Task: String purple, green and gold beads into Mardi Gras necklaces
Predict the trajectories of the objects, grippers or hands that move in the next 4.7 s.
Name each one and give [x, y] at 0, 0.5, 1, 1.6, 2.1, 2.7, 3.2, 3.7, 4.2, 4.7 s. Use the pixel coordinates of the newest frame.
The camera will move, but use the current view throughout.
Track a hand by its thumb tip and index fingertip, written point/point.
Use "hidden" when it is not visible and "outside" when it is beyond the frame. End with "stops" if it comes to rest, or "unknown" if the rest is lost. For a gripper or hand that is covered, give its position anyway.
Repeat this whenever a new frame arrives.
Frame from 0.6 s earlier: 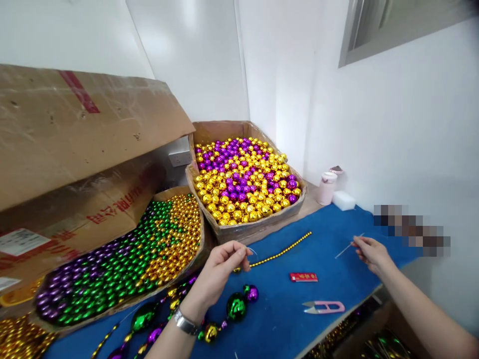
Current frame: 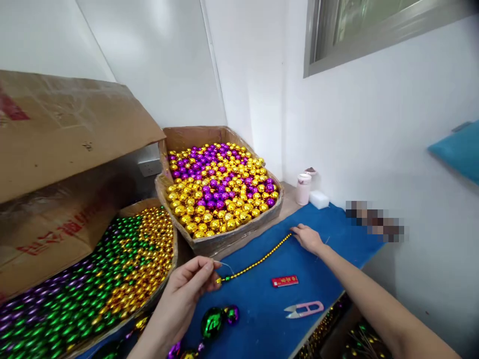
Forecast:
purple, green and gold bead necklace: [212, 321] [192, 334] outside outside outside outside outside outside outside outside
left hand: [214, 263]/[221, 267] [196, 267]/[204, 271] [211, 278]/[213, 287] [214, 301]/[215, 320] [203, 272]/[207, 284] [156, 248]/[157, 273] [216, 299]/[216, 314] [214, 307]/[219, 311] [190, 307]/[201, 308] [188, 330]/[207, 303]
right hand: [294, 236]/[293, 231] [277, 238]/[276, 234] [226, 291]/[210, 284] [213, 293]/[207, 289] [173, 222]/[175, 242] unknown

